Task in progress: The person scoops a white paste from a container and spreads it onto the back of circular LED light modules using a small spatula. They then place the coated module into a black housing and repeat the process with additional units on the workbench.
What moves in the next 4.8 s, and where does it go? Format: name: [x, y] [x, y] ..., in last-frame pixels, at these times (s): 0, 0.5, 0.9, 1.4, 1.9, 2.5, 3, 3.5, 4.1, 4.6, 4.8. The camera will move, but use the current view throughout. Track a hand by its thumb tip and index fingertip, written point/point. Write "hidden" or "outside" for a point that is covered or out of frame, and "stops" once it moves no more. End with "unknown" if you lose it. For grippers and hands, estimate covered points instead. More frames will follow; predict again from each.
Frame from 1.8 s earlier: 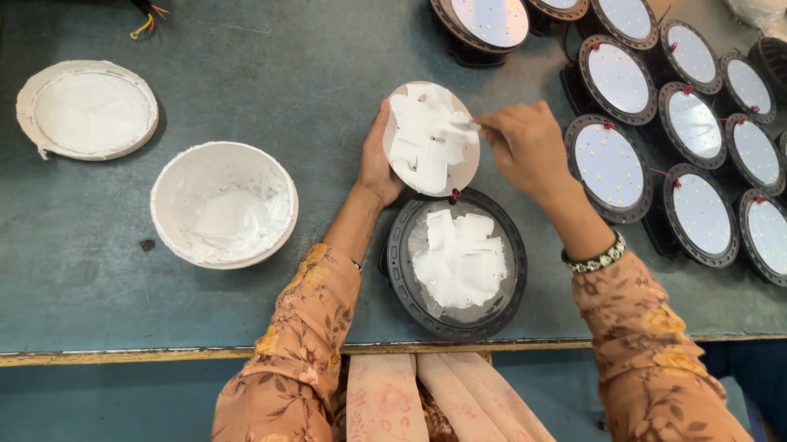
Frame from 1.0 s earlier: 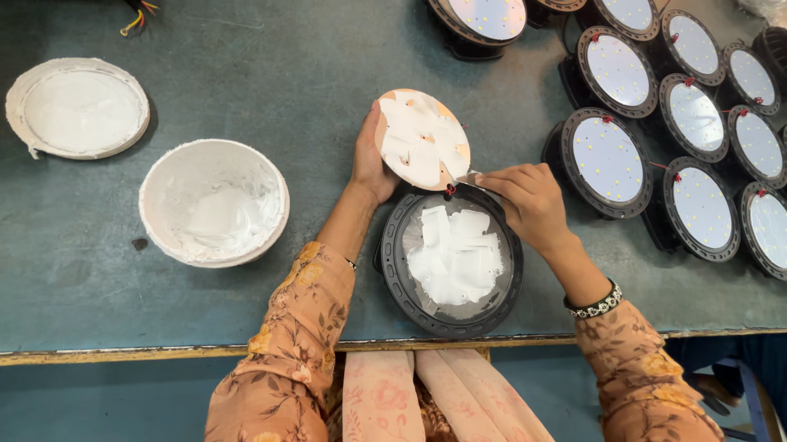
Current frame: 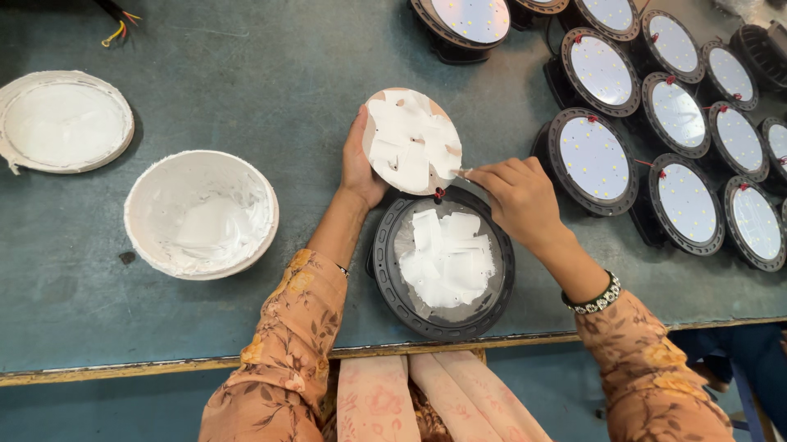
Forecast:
small metal spatula: [461, 174] [487, 126] [486, 148] [461, 142] [456, 153] [455, 156] [444, 178] [431, 183] [444, 189] [433, 154] [460, 174]
right hand: [485, 183]/[473, 172] [498, 128]/[492, 119] [508, 145]/[497, 142] [480, 150]/[471, 141] [474, 165]/[464, 153] [475, 170]/[465, 159] [470, 183]/[454, 174] [460, 194]/[440, 182] [476, 198]/[455, 188] [457, 157]/[444, 152] [474, 173]/[460, 167]

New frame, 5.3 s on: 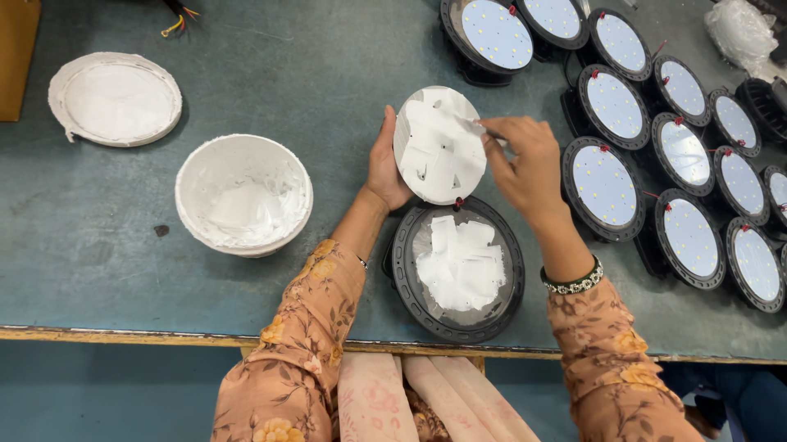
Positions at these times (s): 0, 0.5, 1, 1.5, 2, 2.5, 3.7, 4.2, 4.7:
small metal spatula: [475, 125] [481, 114] [478, 117] [483, 116] [416, 135] [413, 130] [434, 123] [420, 172] [438, 114]
left hand: [386, 108]/[440, 106] [389, 107]/[441, 106] [396, 111]/[441, 110] [394, 107]/[441, 102] [383, 103]/[429, 87] [383, 102]/[440, 98] [391, 104]/[436, 93] [390, 104]/[436, 92] [390, 104]/[442, 102]
right hand: [487, 137]/[483, 125] [487, 120]/[484, 109] [486, 124]/[484, 113] [487, 124]/[482, 110] [442, 139]/[426, 142] [441, 128]/[425, 139] [455, 127]/[444, 118] [451, 185]/[424, 172] [446, 125]/[440, 111]

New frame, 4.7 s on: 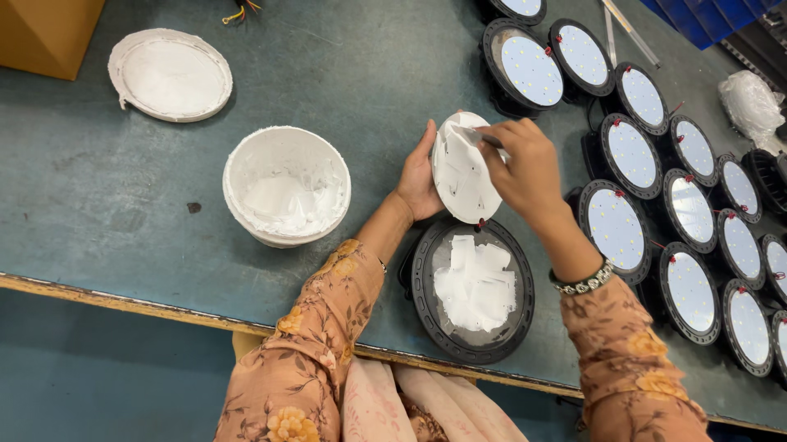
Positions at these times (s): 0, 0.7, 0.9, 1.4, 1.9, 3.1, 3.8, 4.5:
small metal spatula: [476, 135] [589, 193] [624, 277] [612, 324] [598, 332] [627, 367] [615, 335] [617, 334]
round LED board: [469, 167] [474, 167] [480, 167] [524, 278] [493, 282] [476, 262] [497, 261] [528, 249]
round black lamp housing: [472, 290] [472, 290] [472, 290] [472, 290] [472, 290] [472, 290] [498, 265] [527, 251]
left hand: [428, 120]/[478, 125] [435, 122]/[475, 115] [446, 122]/[486, 132] [504, 298]/[532, 295] [483, 319]/[505, 306] [437, 229]/[429, 189] [448, 271]/[439, 249] [482, 259]/[470, 236]
right hand: [483, 146]/[478, 132] [586, 205]/[594, 193] [623, 279]/[632, 273] [616, 330]/[620, 325] [601, 338]/[603, 331] [634, 376]/[630, 365] [622, 344]/[621, 333] [624, 344]/[626, 338]

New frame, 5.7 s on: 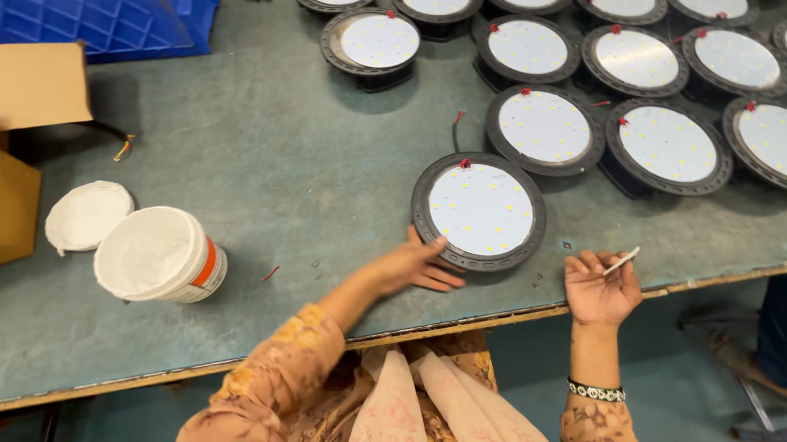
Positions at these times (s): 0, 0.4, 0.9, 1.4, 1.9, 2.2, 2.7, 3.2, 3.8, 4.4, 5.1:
small metal spatula: [621, 262] [597, 239] [595, 251] [585, 244] [611, 244] [614, 245] [630, 259] [631, 256] [622, 251] [620, 252] [633, 242]
round LED board: [481, 210] [478, 209] [478, 209] [478, 209] [478, 209] [478, 209] [486, 213] [468, 192] [425, 131] [420, 121] [416, 126]
round black lamp housing: [478, 214] [476, 213] [476, 213] [476, 213] [476, 213] [476, 213] [485, 218] [467, 196] [423, 135] [417, 125] [414, 129]
round LED board: [380, 41] [380, 41] [375, 46] [366, 60] [346, 168] [340, 200] stops
round black lamp housing: [371, 47] [371, 47] [365, 48] [357, 63] [333, 170] [328, 206] stops
left hand: [436, 233]/[433, 226] [356, 108]/[356, 104] [348, 82]/[347, 89] [343, 94]/[342, 96] [325, 216]/[319, 211] [424, 324]/[425, 307] [517, 279]/[545, 242] [486, 253]/[515, 214] [467, 181]/[468, 127] [468, 163]/[432, 105] [434, 155]/[399, 150]
right hand: [631, 265]/[627, 262] [612, 248]/[608, 242] [610, 255]/[605, 246] [601, 245]/[596, 237] [625, 251]/[617, 245] [628, 255]/[622, 249] [642, 270]/[635, 261] [644, 265]/[636, 261] [635, 258]/[626, 256] [635, 256]/[628, 251] [647, 249]/[639, 243]

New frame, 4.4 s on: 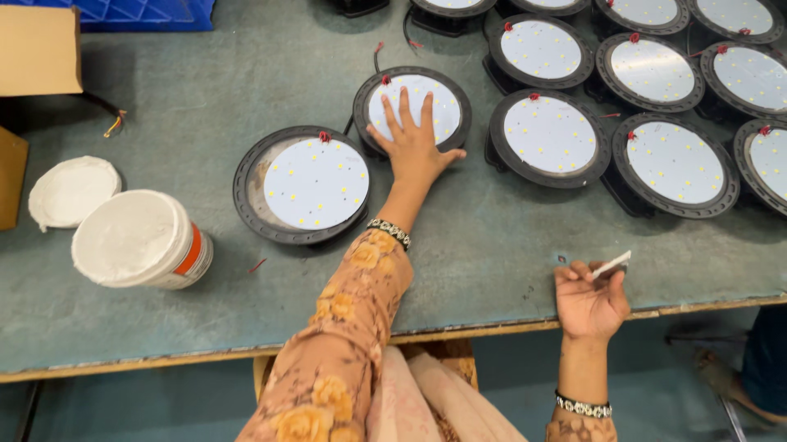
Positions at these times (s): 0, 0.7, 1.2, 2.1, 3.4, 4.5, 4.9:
small metal spatula: [611, 266] [626, 257] [637, 251] [615, 244] [629, 254] hidden hidden
round LED board: [414, 110] [412, 112] [438, 80] stops
round black lamp housing: [412, 114] [410, 116] [437, 91] stops
left hand: [463, 159]/[429, 94] [427, 148]/[393, 139] [471, 259]/[486, 241] [331, 306]/[321, 291] [329, 282]/[321, 266] [328, 313]/[317, 294] [322, 309]/[309, 290]
right hand: [627, 272]/[619, 266] [639, 267]/[631, 259] [647, 263]/[635, 257] [634, 242]/[623, 242] [646, 262]/[634, 259] [631, 255]/[622, 257] [627, 249]/[613, 255]

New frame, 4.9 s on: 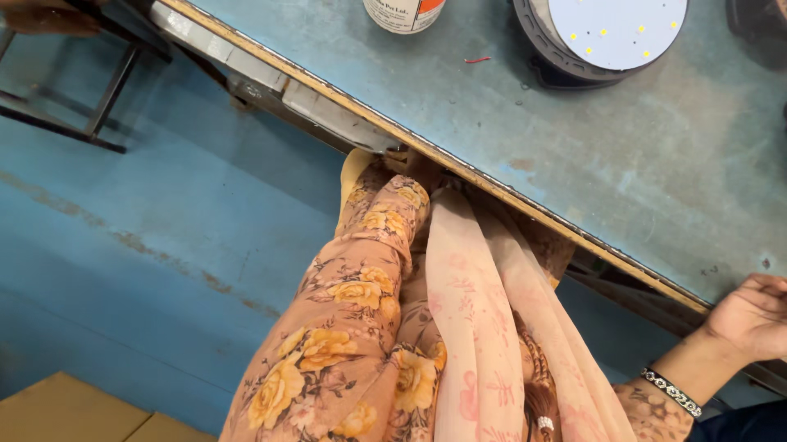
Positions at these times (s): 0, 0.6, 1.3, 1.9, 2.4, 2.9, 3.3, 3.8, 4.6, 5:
round LED board: [617, 25] [617, 25] [617, 25] [658, 6] [728, 79] [668, 105] [670, 137] [685, 146] outside outside
round black lamp housing: [599, 34] [599, 34] [599, 34] [659, 2] [754, 103] [687, 128] [712, 153] [738, 148] stops
left hand: [442, 156]/[438, 129] [442, 157]/[442, 130] [542, 101]/[527, 39] [559, 16]/[558, 12] [689, 56]/[699, 33] [664, 40]/[660, 19] [690, 84]/[706, 51] [704, 97]/[712, 72] [759, 119]/outside outside

